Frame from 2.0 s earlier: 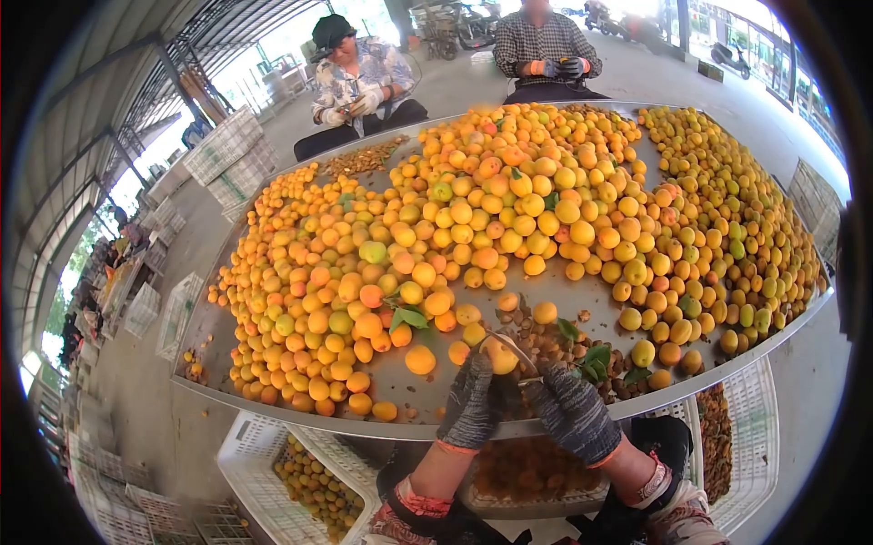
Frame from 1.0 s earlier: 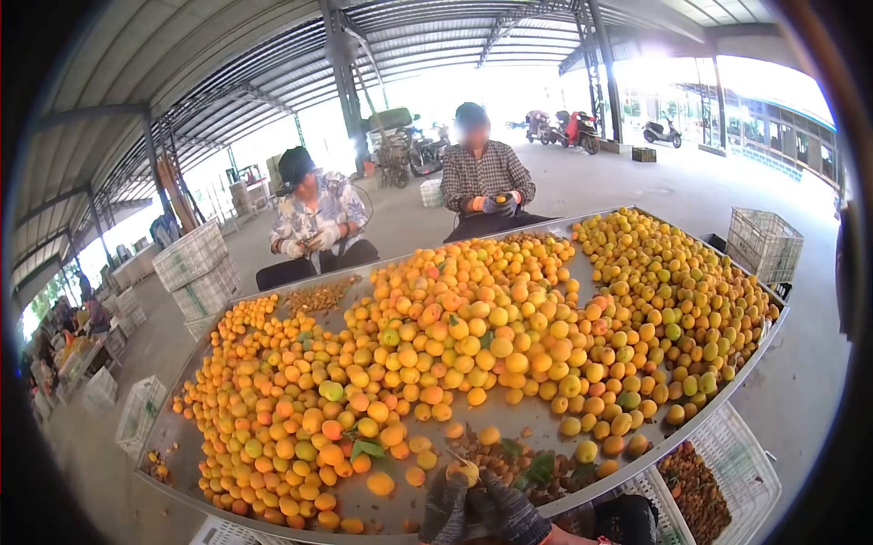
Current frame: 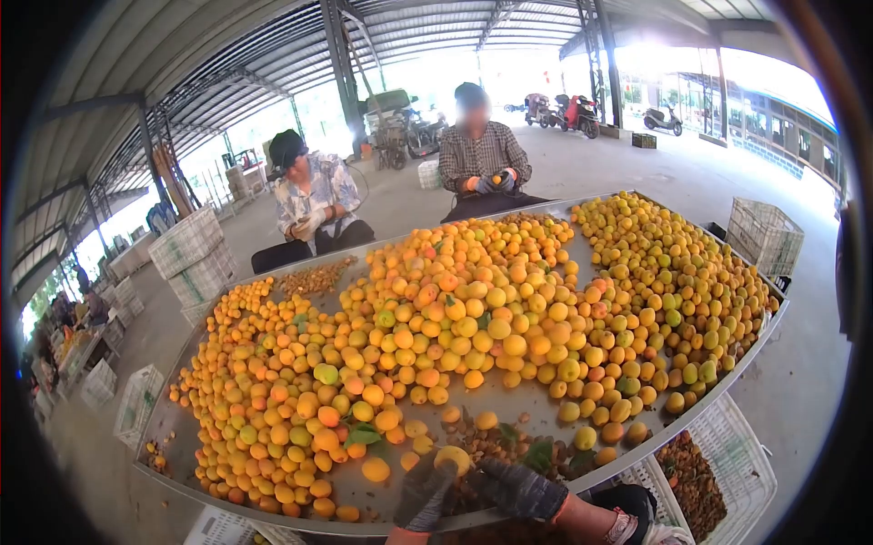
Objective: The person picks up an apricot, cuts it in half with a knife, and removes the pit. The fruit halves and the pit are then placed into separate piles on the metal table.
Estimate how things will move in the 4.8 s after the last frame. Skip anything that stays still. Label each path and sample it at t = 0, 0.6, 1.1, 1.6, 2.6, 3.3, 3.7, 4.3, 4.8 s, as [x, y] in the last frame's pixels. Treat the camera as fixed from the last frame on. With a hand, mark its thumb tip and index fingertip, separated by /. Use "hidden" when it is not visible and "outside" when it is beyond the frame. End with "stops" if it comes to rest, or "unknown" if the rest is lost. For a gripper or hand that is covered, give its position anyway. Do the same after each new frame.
curved knife with red handle: hidden [461, 450] [470, 458] [475, 462] [486, 462] [488, 460] [468, 472] [473, 466] [482, 464]
left hand: [454, 466]/[454, 459] [447, 463]/[452, 452] [449, 460]/[453, 453] [453, 463]/[459, 454] [463, 463]/[468, 455] [465, 461]/[469, 452] [466, 468]/[463, 455] [472, 467]/[463, 456] [465, 463]/[464, 454]

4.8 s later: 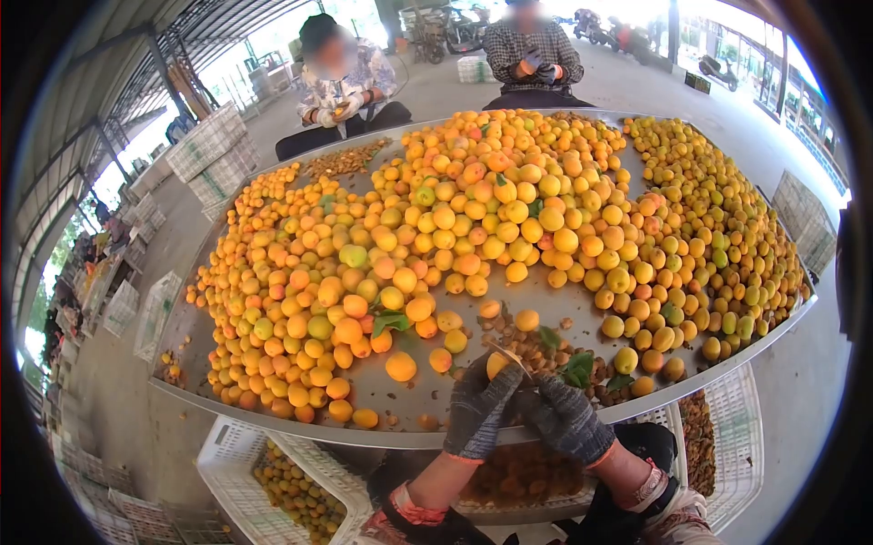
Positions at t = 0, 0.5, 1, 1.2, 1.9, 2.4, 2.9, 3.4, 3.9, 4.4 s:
curved knife with red handle: [527, 373] [527, 390] [518, 387] [515, 383] [523, 367] [508, 372] [520, 383] [531, 387] [546, 370] [564, 356]
yellow-orange apricot: [503, 367] [494, 367] [493, 369] [501, 371] [505, 364] [493, 367] [509, 373] [508, 367] [530, 391] [525, 376]
left hand: [511, 370]/[509, 358] [472, 358]/[489, 360] [475, 362]/[496, 371] [484, 371]/[491, 364] [504, 364]/[506, 353] [500, 366]/[501, 362] [511, 383]/[507, 367] [500, 368]/[504, 358] [525, 394]/[524, 372] [489, 361]/[512, 363]
right hand: [531, 411]/[525, 395] [533, 431]/[526, 411] [524, 418]/[519, 396] [524, 414]/[519, 393] [539, 403]/[525, 388] [517, 406]/[509, 390] [532, 428]/[523, 410] [537, 418]/[531, 404] [537, 417]/[530, 360] [530, 394]/[541, 344]

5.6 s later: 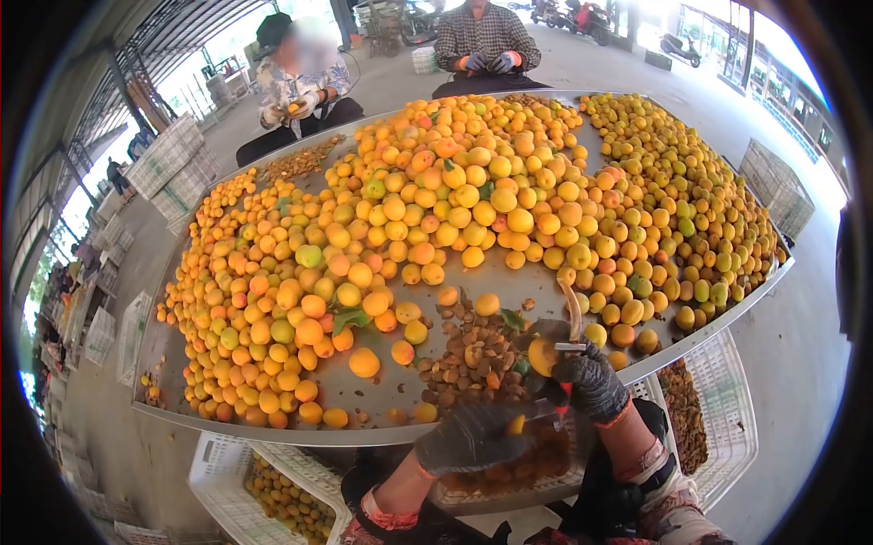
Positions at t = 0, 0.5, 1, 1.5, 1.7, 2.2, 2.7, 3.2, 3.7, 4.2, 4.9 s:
curved knife with red handle: [573, 342] [548, 350] [523, 339] [531, 328] [528, 329] [533, 295] [522, 316] [526, 321] [504, 328] [545, 315] [523, 307]
yellow-orange apricot: [542, 357] [512, 360] [449, 356] [437, 357] [438, 352] [444, 370] [454, 379] [457, 385] [470, 405] [465, 377] [457, 385]
left hand: [525, 437]/[534, 395] [499, 380]/[497, 349] [450, 363]/[445, 342] [436, 360]/[432, 341] [437, 359]/[434, 336] [424, 353]/[441, 349] [447, 375]/[433, 351] [458, 388]/[429, 345] [450, 380]/[443, 353] [437, 358]/[456, 353] [434, 358]/[445, 358]
right hand: [556, 372]/[542, 336] [523, 371]/[518, 337] [497, 355]/[497, 333] [512, 341]/[507, 322] [515, 346]/[504, 327] [504, 305]/[498, 286] [469, 337]/[471, 306] [488, 346]/[480, 322] [473, 339]/[461, 324] [481, 329]/[492, 306] [483, 315]/[481, 302]

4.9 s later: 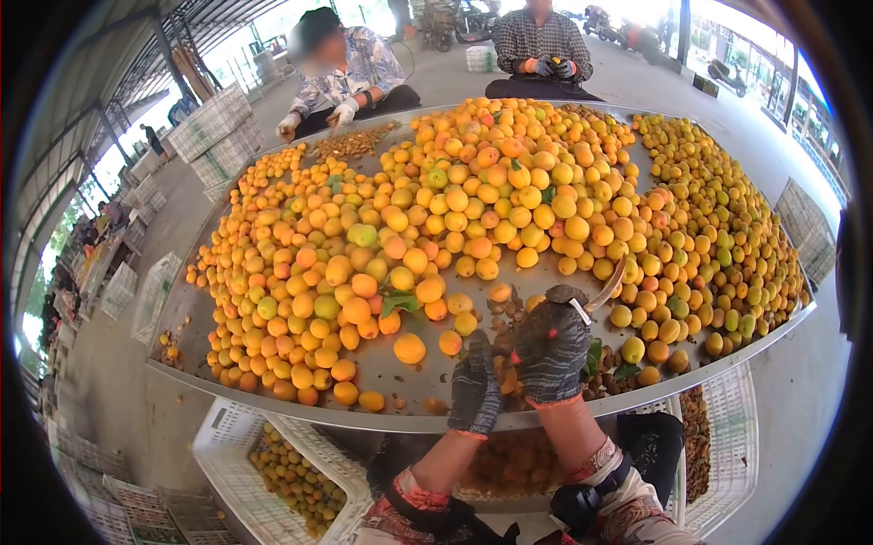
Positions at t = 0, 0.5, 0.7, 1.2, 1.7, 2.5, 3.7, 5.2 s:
curved knife with red handle: [585, 309] [579, 305] [585, 340] [512, 370] [573, 340] [582, 350] [574, 383] [539, 372]
yellow-orange apricot: [506, 380] [510, 381] [503, 365] [521, 388] [540, 411] hidden hidden hidden
large orange apricot: [409, 349] [409, 349] [409, 349] [409, 349] [409, 349] hidden [483, 334] [516, 367]
left hand: [489, 350]/[495, 352] [504, 352]/[499, 339] [473, 331]/[502, 339] [463, 338]/[484, 344] [534, 393]/[540, 371] [433, 353]/[406, 328] [460, 341]/[489, 316] [513, 380]/[510, 347]
right hand: [548, 312]/[546, 300] [548, 312]/[540, 306] [547, 337]/[546, 321] [512, 380]/[501, 355] [566, 350]/[561, 324] [579, 371]/[580, 343] [570, 422]/[568, 386] [539, 410]/[541, 376]

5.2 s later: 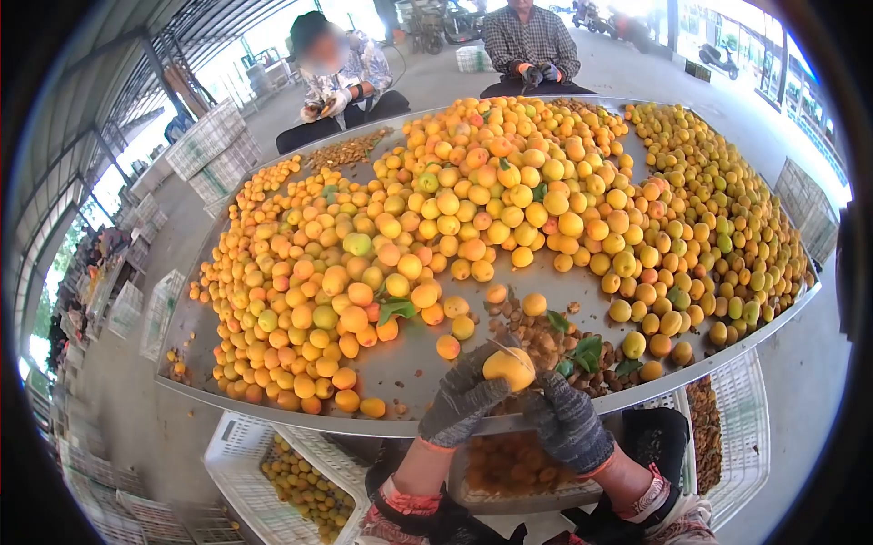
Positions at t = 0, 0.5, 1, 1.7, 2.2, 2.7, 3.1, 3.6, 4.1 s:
curved knife with red handle: [532, 373] [505, 360] hidden hidden [508, 364] [505, 367] [513, 362] [506, 355] [491, 358]
large orange apricot: [509, 369] [486, 351] [495, 352] [492, 351] [484, 350] [481, 357] [490, 355] [483, 348] [474, 355]
left hand: [505, 383]/[503, 349] [480, 355]/[500, 339] [490, 360]/[499, 340] [489, 354]/[492, 339] [471, 352]/[484, 346] [491, 359]/[483, 339] [501, 358]/[495, 344] [475, 351]/[484, 342] [485, 351]/[486, 348]
right hand: [534, 412]/[534, 378] [509, 405]/[503, 385] [515, 406]/[510, 384] [518, 401]/[514, 371] [515, 398]/[512, 375] [515, 399]/[509, 375] [518, 404]/[507, 380] [515, 396]/[505, 369] [503, 395]/[498, 374]

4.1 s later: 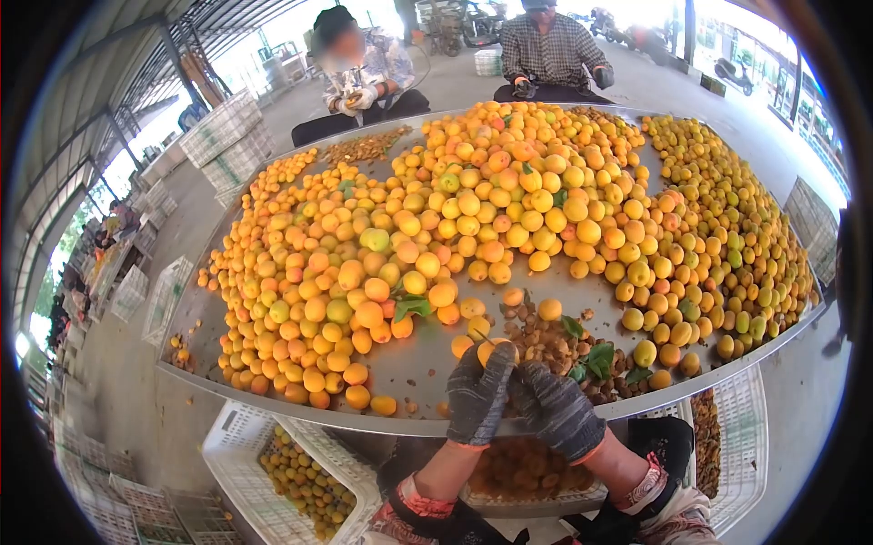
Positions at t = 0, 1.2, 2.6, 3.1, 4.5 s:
curved knife with red handle: [510, 358] [521, 370] [598, 344] [597, 346] [625, 331]
large orange apricot: [496, 354] [512, 360] [557, 368] [560, 359] [532, 377]
left hand: [506, 351]/[506, 349] [504, 360]/[508, 358] [519, 384]/[528, 380] [552, 386]/[552, 363] [523, 383]/[514, 351]
right hand: [521, 396]/[516, 375] [530, 417]/[519, 397] [587, 361]/[572, 337] [581, 370]/[573, 346] [608, 331]/[581, 323]

